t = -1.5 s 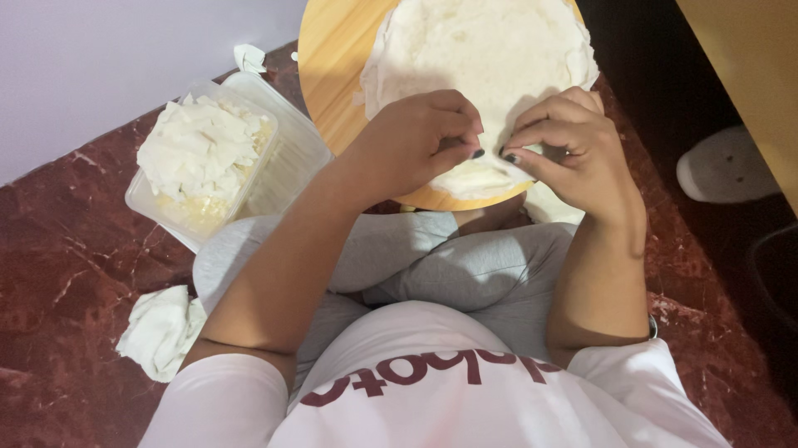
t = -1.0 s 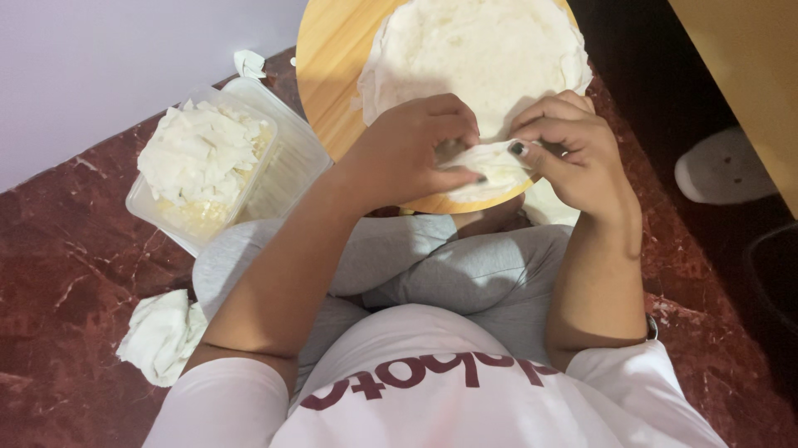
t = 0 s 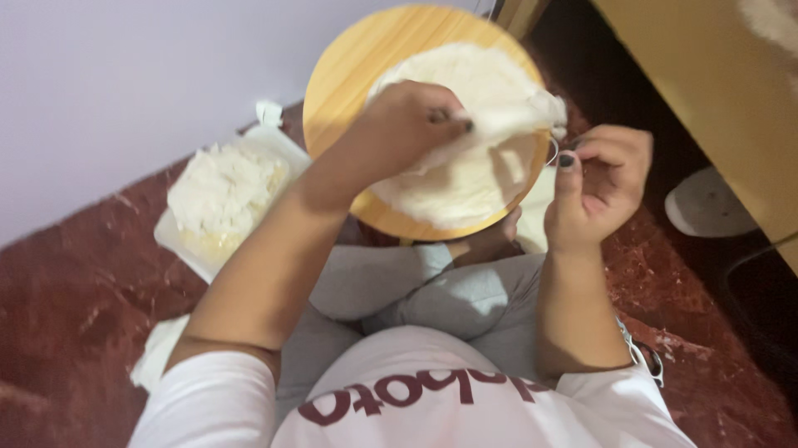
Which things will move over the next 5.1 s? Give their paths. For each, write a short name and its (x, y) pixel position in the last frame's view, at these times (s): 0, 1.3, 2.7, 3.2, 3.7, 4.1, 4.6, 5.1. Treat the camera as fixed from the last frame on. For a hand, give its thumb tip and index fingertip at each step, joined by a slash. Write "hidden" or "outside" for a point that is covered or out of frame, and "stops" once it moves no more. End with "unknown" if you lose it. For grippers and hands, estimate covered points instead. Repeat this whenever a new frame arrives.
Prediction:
bunch of round white spring roll wrappers: (489, 118) (512, 133) (516, 117) (524, 125) (529, 100) (496, 121) (517, 93) (530, 119)
left hand: (461, 130)/(458, 133) (506, 142)/(509, 140) (519, 115)/(523, 125) (518, 140)/(525, 137) (527, 124)/(516, 111) (491, 88)/(498, 63) (520, 129)/(525, 119) (529, 94)/(511, 73)
right hand: (560, 145)/(571, 146) (537, 134)/(544, 142) (543, 119)/(542, 133) (544, 119)/(545, 132) (552, 111)/(551, 122) (559, 106)/(552, 120) (550, 80)/(552, 101) (572, 85)/(558, 95)

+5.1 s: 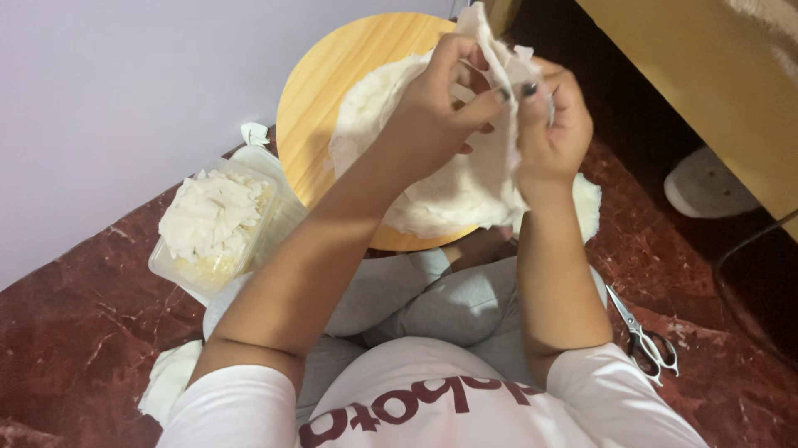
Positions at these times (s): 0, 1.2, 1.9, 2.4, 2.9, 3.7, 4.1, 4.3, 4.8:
bunch of round white spring roll wrappers: (496, 124) (496, 176) (477, 195) (460, 155) (492, 171) (451, 142) (337, 94) (194, 93) (277, 126)
single thin translucent spring roll wrapper: hidden hidden (530, 147) (549, 124) (540, 151) (584, 122) (600, 88) (631, 96) (567, 179)
left hand: (490, 100)/(472, 79) (495, 204)/(490, 140) (472, 162)/(468, 141) (398, 145)/(413, 136) (484, 149)/(472, 127) (379, 104)/(378, 84) (202, 83)/(178, 57) (87, 119)/(60, 59) (159, 144)/(199, 117)
right hand: (533, 87)/(524, 97) (528, 157)/(532, 136) (518, 140)/(525, 134) (596, 100)/(589, 104) (565, 156)/(588, 132) (616, 133)/(595, 105) (689, 90)/(667, 59) (740, 102)/(726, 70) (593, 141)/(600, 134)

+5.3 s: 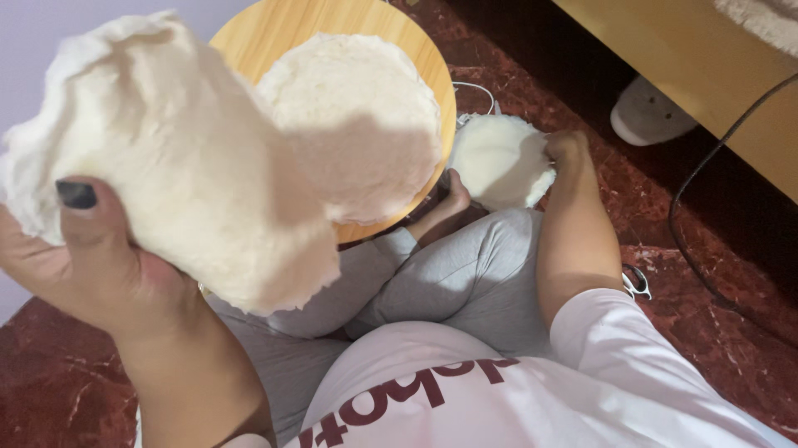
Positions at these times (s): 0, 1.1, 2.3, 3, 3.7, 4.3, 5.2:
bunch of round white spring roll wrappers: (181, 168) (388, 107) (379, 115) (392, 115) (391, 118) (389, 118) (396, 117)
single thin translucent spring roll wrapper: (501, 159) (481, 181) stops
left hand: (78, 177)/(96, 145) (308, 143)/(327, 129) (366, 158)/(356, 135) (364, 157)/(359, 136) (369, 168)/(352, 141) (358, 164)/(342, 140) (365, 162)/(349, 139)
right hand: (534, 146)/(532, 132) (427, 67)/(428, 10) (386, 171)/(380, 148) (388, 155)/(384, 150) (391, 154)/(384, 150) (387, 150)/(376, 151) (387, 150)/(375, 151)

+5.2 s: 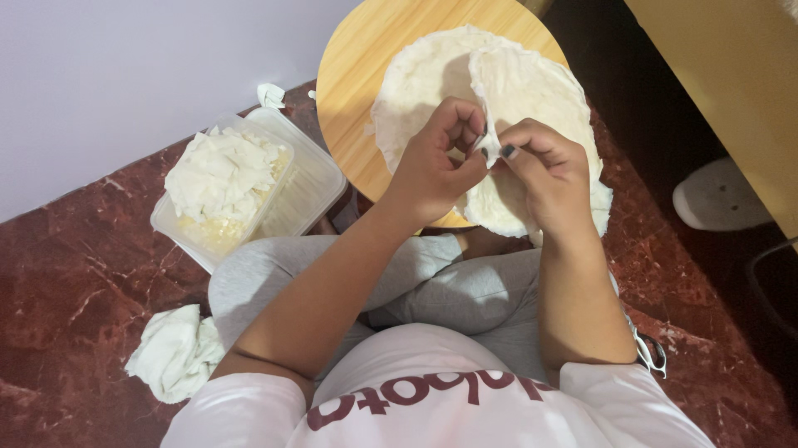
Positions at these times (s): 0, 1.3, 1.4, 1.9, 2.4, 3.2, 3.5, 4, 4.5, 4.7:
left hand: (486, 158)/(482, 132) (497, 163)/(495, 139) (499, 164)/(496, 140) (488, 160)/(490, 136) (495, 148)/(486, 130) (494, 153)/(484, 133) (487, 158)/(478, 131) (486, 157)/(478, 134) (473, 154)/(465, 138) (478, 141)/(470, 119)
right hand: (508, 153)/(498, 150) (508, 153)/(511, 147) (510, 154)/(514, 144) (508, 150)/(511, 143) (510, 145)/(508, 139) (497, 157)/(505, 157) (508, 159)/(510, 160) (505, 154)/(509, 152) (535, 135)/(529, 140) (532, 135)/(531, 133)

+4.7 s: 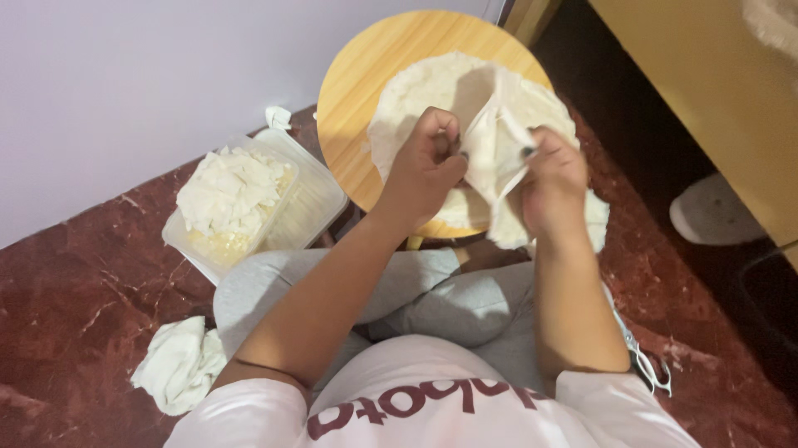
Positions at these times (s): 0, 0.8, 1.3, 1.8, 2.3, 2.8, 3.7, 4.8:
bunch of round white spring roll wrappers: (514, 143) (509, 151) (545, 143) (543, 167) (525, 131) (544, 125) (681, 130) (493, 143)
layered round cream spring roll wrappers: hidden hidden hidden hidden (425, 133) (396, 105) (444, 138) (407, 119)
left hand: (467, 157)/(459, 137) (470, 142)/(473, 134) (531, 164)/(522, 155) (539, 163)/(529, 158) (364, 104)/(371, 133) (299, 68)/(319, 70) (374, 92)/(354, 77) (426, 166)/(451, 146)
right hand: (521, 151)/(518, 149) (539, 153)/(538, 139) (541, 175)/(556, 118) (558, 139)/(559, 131) (622, 115)/(612, 116) (684, 111)/(670, 93) outside/(771, 55) (441, 231)/(458, 205)

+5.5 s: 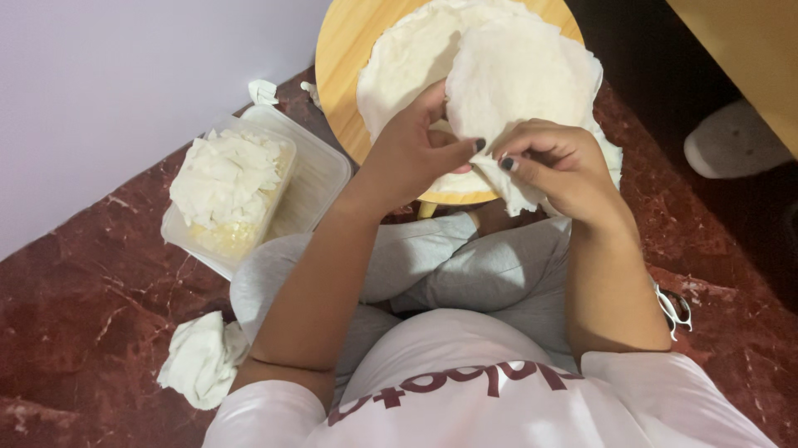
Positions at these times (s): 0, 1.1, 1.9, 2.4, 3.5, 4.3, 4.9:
left hand: (473, 145)/(473, 80) (457, 156)/(470, 68) (457, 154)/(469, 68) (464, 162)/(471, 68) (460, 176)/(470, 65) (462, 168)/(467, 61) (475, 162)/(477, 81)
right hand: (509, 163)/(499, 161) (479, 208)/(485, 170) (485, 185)/(485, 168) (491, 180)/(484, 166) (493, 177)/(489, 165) (500, 162)/(498, 159) (496, 159)/(499, 158)

